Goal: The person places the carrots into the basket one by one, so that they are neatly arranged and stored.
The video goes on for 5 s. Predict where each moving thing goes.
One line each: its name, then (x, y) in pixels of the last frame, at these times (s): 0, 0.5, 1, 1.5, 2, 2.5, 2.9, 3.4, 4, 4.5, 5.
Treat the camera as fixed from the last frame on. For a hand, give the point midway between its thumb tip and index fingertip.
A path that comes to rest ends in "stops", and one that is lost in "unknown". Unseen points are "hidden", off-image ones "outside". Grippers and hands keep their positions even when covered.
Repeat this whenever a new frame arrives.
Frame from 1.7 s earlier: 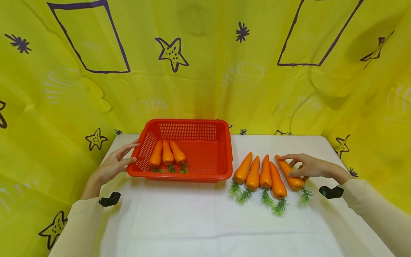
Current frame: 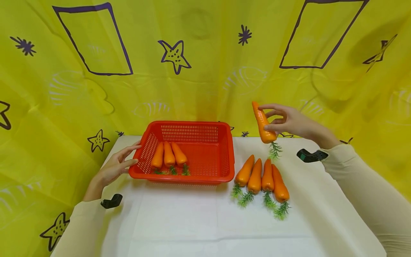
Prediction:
orange toy carrot: (265, 124) (226, 125) (199, 136) (190, 148) (189, 154) stops
right hand: (265, 118) (225, 119) (196, 131) (188, 143) (186, 149) (185, 151) (184, 151) (188, 148) (208, 137) (248, 146) (276, 160)

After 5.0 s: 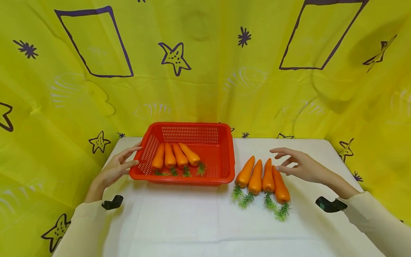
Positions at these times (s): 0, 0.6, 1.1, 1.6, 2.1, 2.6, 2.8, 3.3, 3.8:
orange toy carrot: (280, 186) (280, 186) (280, 183) (278, 184) (281, 185) (291, 178) (293, 168) (288, 145) (255, 131)
right hand: (276, 161) (281, 172) (277, 179) (276, 180) (278, 180) (287, 172) (289, 162) (285, 140) (253, 126)

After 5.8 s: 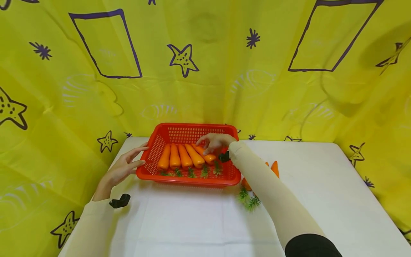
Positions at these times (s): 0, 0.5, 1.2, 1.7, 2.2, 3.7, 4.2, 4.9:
orange toy carrot: (275, 168) (275, 168) (275, 168) (275, 168) (275, 168) (275, 168) (275, 168) (290, 183)
right hand: (202, 150) (201, 151) (201, 149) (207, 144) (226, 140) (275, 160) (275, 170) (273, 174)

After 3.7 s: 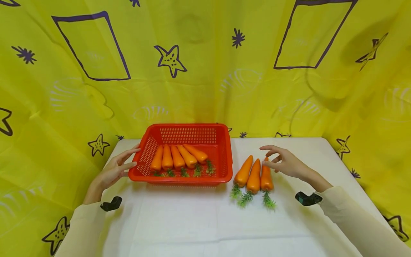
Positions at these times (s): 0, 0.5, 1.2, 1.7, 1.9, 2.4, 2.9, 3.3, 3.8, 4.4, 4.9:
orange toy carrot: (266, 176) (266, 176) (266, 176) (266, 176) (266, 176) (269, 172) (269, 162) (263, 156) (233, 143) (192, 144) (169, 149)
right hand: (265, 157) (266, 166) (264, 170) (264, 170) (265, 170) (266, 166) (268, 157) (261, 151) (230, 138) (188, 137) (166, 141)

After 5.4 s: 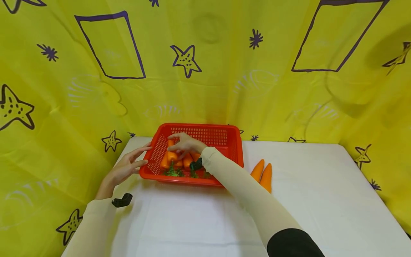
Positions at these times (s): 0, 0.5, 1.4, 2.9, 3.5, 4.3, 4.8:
orange toy carrot: (266, 178) (266, 178) (266, 178) (266, 178) (266, 178) (271, 185) (273, 185)
right hand: (170, 144) (169, 147) (175, 145) (262, 162) (267, 171) (265, 176) (265, 177)

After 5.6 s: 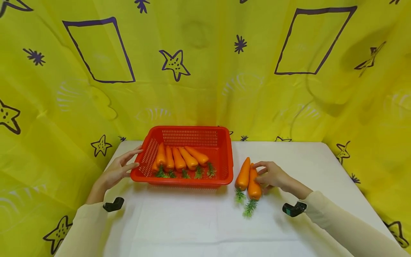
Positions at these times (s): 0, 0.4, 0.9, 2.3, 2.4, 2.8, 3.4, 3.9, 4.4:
orange toy carrot: (254, 183) (253, 184) (255, 182) (226, 137) (216, 136) (189, 143) (174, 152) stops
right hand: (256, 176) (252, 177) (253, 174) (225, 129) (215, 129) (186, 136) (172, 146) stops

